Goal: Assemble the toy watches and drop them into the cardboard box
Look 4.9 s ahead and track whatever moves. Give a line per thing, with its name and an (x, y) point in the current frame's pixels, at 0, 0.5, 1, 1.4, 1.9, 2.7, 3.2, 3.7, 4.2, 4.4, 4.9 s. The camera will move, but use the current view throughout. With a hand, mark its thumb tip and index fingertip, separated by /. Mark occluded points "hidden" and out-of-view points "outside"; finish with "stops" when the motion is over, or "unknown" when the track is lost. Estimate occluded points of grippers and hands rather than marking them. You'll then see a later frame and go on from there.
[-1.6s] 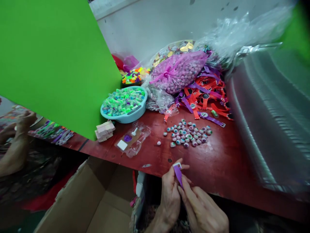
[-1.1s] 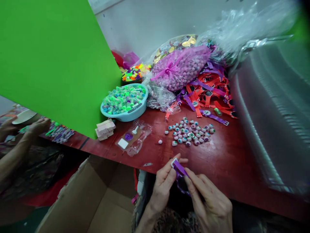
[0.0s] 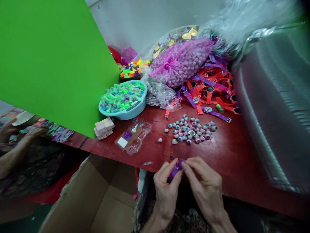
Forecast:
purple toy watch: (176, 170) (185, 165) (193, 171) (192, 169) (187, 168) (183, 162) (185, 164) (184, 165) (183, 163) (182, 169) (116, 188)
left hand: (181, 170)/(181, 161) (181, 168)/(180, 161) (191, 171)/(188, 174) (190, 170)/(184, 176) (186, 168)/(182, 175) (181, 164)/(179, 172) (183, 165)/(179, 172) (182, 165)/(178, 172) (179, 166)/(177, 166) (183, 174)/(178, 169) (119, 183)/(118, 184)
right hand: (187, 163)/(183, 167) (196, 147)/(194, 146) (193, 150)/(192, 147) (195, 152)/(194, 149) (196, 156)/(192, 150) (185, 157)/(186, 161) (186, 157)/(186, 162) (187, 158)/(186, 163) (186, 160)/(183, 161) (185, 164)/(185, 168) (187, 139)/(186, 138)

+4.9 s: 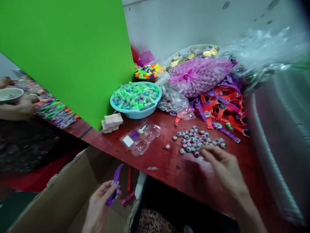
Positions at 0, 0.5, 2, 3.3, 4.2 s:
purple toy watch: (114, 188) hidden (123, 173) stops
red toy watch: (207, 115) hidden (187, 189) (186, 191) (203, 192)
left hand: (119, 182)/(117, 183) (125, 180)/(126, 177) (179, 175)/(176, 168) (180, 189)/(188, 192) (207, 188)/(205, 193)
right hand: (201, 150)/(198, 148) (209, 123)/(210, 126) (199, 182)/(193, 178) (213, 168)/(213, 173) (219, 165)/(230, 165)

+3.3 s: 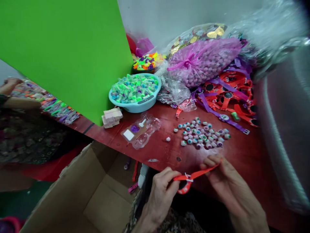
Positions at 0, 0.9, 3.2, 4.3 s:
red toy watch: (187, 182) (204, 181) hidden hidden
purple toy watch: (225, 118) (225, 118) (192, 166) (178, 174)
left hand: (179, 181)/(187, 183) (206, 180)/(205, 184) (170, 157)/(173, 157) (170, 166)/(173, 156)
right hand: (213, 160)/(213, 165) (219, 157)/(231, 157) unknown

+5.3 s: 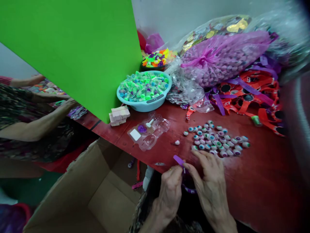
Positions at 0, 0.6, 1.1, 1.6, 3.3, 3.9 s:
purple toy watch: (186, 175) (208, 181) (211, 181) (211, 182) hidden hidden
left hand: (180, 171)/(190, 174) (206, 187)/(205, 179) (215, 185)/(209, 177) (215, 182)/(208, 177) (191, 175)/(203, 176) (186, 154)/(181, 142)
right hand: (187, 163)/(186, 159) (225, 155)/(242, 164) (223, 155)/(242, 166) (230, 154)/(247, 167) unknown

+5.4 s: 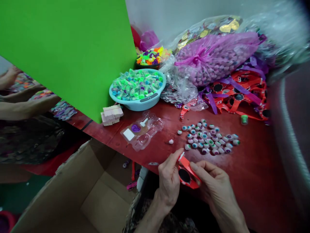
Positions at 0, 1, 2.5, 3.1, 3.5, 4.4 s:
red toy watch: (186, 173) (183, 182) (187, 185) (188, 187) (193, 195) (189, 191)
left hand: (175, 163)/(183, 149) (175, 166)/(186, 169) (187, 175)/(194, 164) (184, 177)/(194, 169) (184, 180)/(196, 166) (179, 167)/(185, 161)
right hand: (191, 163)/(194, 174) (182, 161)/(180, 161) (188, 174)/(189, 176) (186, 177)/(191, 156) (188, 178)/(184, 157) (192, 173)/(188, 164)

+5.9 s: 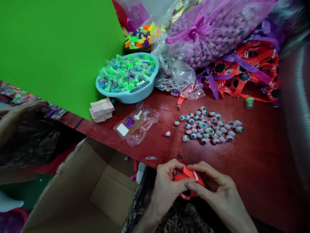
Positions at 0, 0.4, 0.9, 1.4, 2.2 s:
red toy watch: (189, 181) (188, 179) (193, 181) (197, 178) (205, 176)
left hand: (192, 182)/(190, 176) (188, 183)/(182, 171) (201, 184)/(194, 176) (200, 183)/(199, 175) (209, 179)/(209, 175)
right hand: (187, 179)/(187, 170) (184, 178)/(185, 174) (217, 162)/(217, 169) (213, 150)/(224, 156) (227, 149)/(235, 153)

